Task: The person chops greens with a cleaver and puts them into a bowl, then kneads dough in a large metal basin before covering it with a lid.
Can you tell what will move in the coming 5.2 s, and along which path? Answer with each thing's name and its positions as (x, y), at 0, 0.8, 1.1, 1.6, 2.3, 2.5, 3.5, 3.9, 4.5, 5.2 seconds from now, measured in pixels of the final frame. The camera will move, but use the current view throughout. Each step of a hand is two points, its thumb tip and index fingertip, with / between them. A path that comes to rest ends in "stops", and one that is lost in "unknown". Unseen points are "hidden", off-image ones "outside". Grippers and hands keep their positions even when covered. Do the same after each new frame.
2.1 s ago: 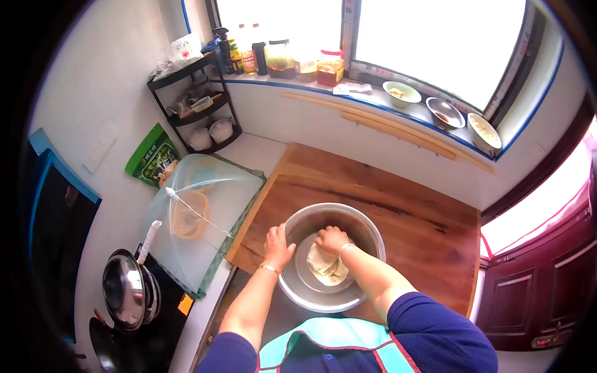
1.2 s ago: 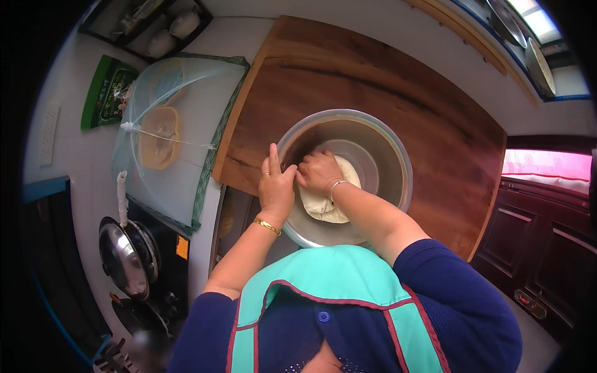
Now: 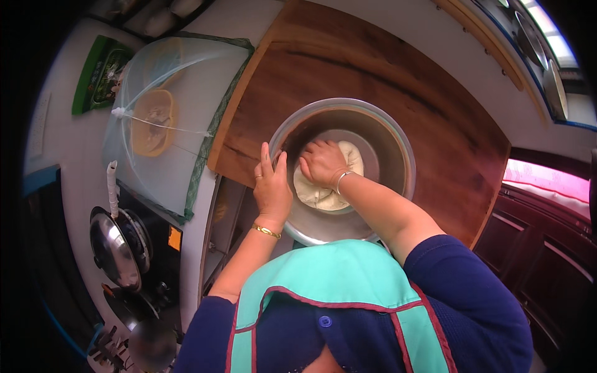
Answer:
pale dough ball: (328, 179) (332, 194) (338, 183) (328, 167) (343, 192) (332, 188) (340, 209) (346, 185) (354, 197) (347, 182)
large metal basin: (340, 173) (342, 163) (345, 167) (343, 164) (347, 177) (345, 178) (356, 169) (356, 173) (356, 168) (352, 176)
left hand: (279, 176)/(283, 154) (279, 164)/(265, 145) (282, 173)/(268, 150) (281, 173)/(262, 151) (286, 156)/(283, 129) (282, 165)/(278, 139) (294, 166)/(292, 150) (294, 179)/(289, 162) (293, 166)/(290, 149) (291, 185)/(284, 168)
right hand: (303, 162)/(309, 162) (318, 169)/(319, 158) (307, 177)/(309, 169) (292, 143)/(301, 145) (321, 191)/(324, 187) (303, 177)/(308, 177) (334, 205)/(336, 189) (321, 165)/(321, 161) (309, 190)/(323, 177) (305, 169)/(312, 169)

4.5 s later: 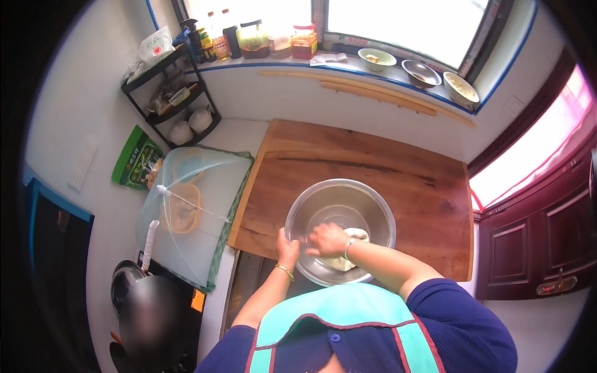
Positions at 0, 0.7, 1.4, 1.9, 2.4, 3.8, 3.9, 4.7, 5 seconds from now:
pale dough ball: (343, 250) (337, 244) (354, 245) (338, 239) (337, 243) (352, 243) (358, 241) (328, 230) (335, 240)
large metal basin: (340, 232) (339, 237) (340, 237) (340, 234) (340, 232) (338, 234) (338, 235) (330, 227) (336, 233)
left hand: (294, 240)/(290, 228) (295, 252)/(288, 241) (295, 249)/(291, 238) (296, 251)/(288, 240) (296, 236)/(290, 230) (291, 244)/(288, 238) (292, 245)/(289, 239) (293, 254)/(286, 250) (293, 237)/(289, 232)
right hand: (308, 251)/(317, 242) (303, 241)/(309, 241) (344, 263)/(345, 258) (310, 247)/(315, 245) (313, 226)/(318, 227) (319, 263)/(328, 258) (335, 262)/(339, 256) (301, 232)/(304, 231) (315, 221)/(320, 220)

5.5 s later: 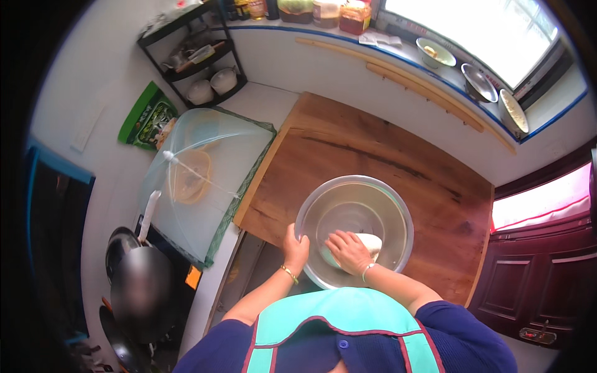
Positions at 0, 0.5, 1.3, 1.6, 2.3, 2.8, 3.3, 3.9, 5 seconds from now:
pale dough ball: (358, 250) (349, 240) (360, 245) (349, 240) (356, 255) (351, 243) (348, 238) (358, 243) (364, 253)
left hand: (305, 236)/(300, 225) (304, 241)/(295, 227) (304, 249)/(296, 235) (303, 251)/(292, 238) (308, 237)/(305, 227) (309, 249)/(302, 238) (303, 238)/(299, 226) (308, 252)/(299, 242) (311, 233)/(305, 225)
right hand: (334, 251)/(330, 242) (318, 222)/(323, 222) (338, 255)/(343, 249) (320, 232)/(324, 231) (338, 246)/(342, 237) (325, 233)/(327, 231) (317, 224)/(328, 225) (335, 232)/(339, 231) (338, 262)/(336, 249)

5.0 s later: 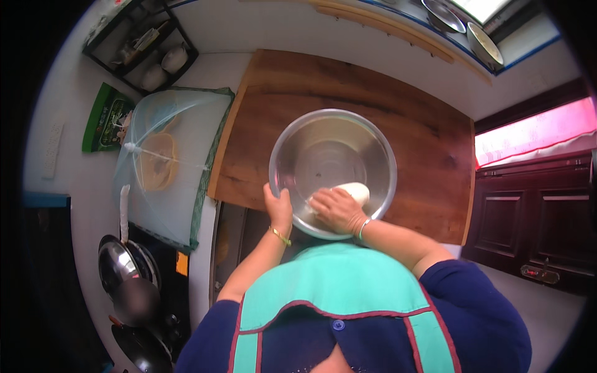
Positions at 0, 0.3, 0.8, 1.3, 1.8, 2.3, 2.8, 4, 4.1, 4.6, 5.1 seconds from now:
pale dough ball: (345, 199) (328, 188) (324, 181) (344, 191) (321, 177) (330, 180) (328, 181) (324, 172) (324, 178) (331, 164) (325, 181)
large metal basin: (333, 174) (331, 177) (329, 175) (331, 181) (328, 176) (333, 171) (332, 171) (328, 165) (324, 167) stops
left hand: (286, 189)/(278, 182) (287, 203)/(278, 196) (282, 190)/(275, 183) (285, 206)/(277, 199) (287, 208)/(277, 204) (284, 181)/(278, 172) (286, 193)/(278, 183) (278, 192)/(270, 182) (276, 191)/(267, 182) (302, 177)/(307, 156) (319, 167)/(312, 156)
right hand: (320, 213)/(314, 200) (297, 185)/(298, 181) (286, 177)/(297, 176) (339, 196)/(337, 189) (295, 173)/(300, 173) (310, 155)/(316, 152) (310, 176)/(303, 168) (303, 161)/(307, 157) (303, 169)/(303, 157) (335, 186)/(326, 163) (320, 164)/(316, 154)

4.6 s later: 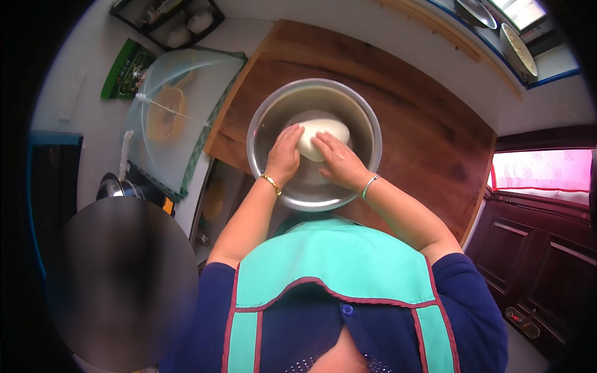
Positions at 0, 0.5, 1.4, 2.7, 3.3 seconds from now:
pale dough ball: (321, 138) (317, 156) (299, 145) stops
domed metal lid with black knob: (114, 194) (114, 194) (114, 194) (298, 139) (307, 128)
left hand: (290, 146)/(299, 126) (314, 140)/(310, 128) (167, 198)/(148, 184) (276, 138)/(281, 118) (293, 125)/(302, 106)
right hand: (319, 160)/(313, 135) (315, 137)/(314, 127) (169, 186)/(153, 177) (289, 142)/(290, 117) (304, 127)/(306, 106)

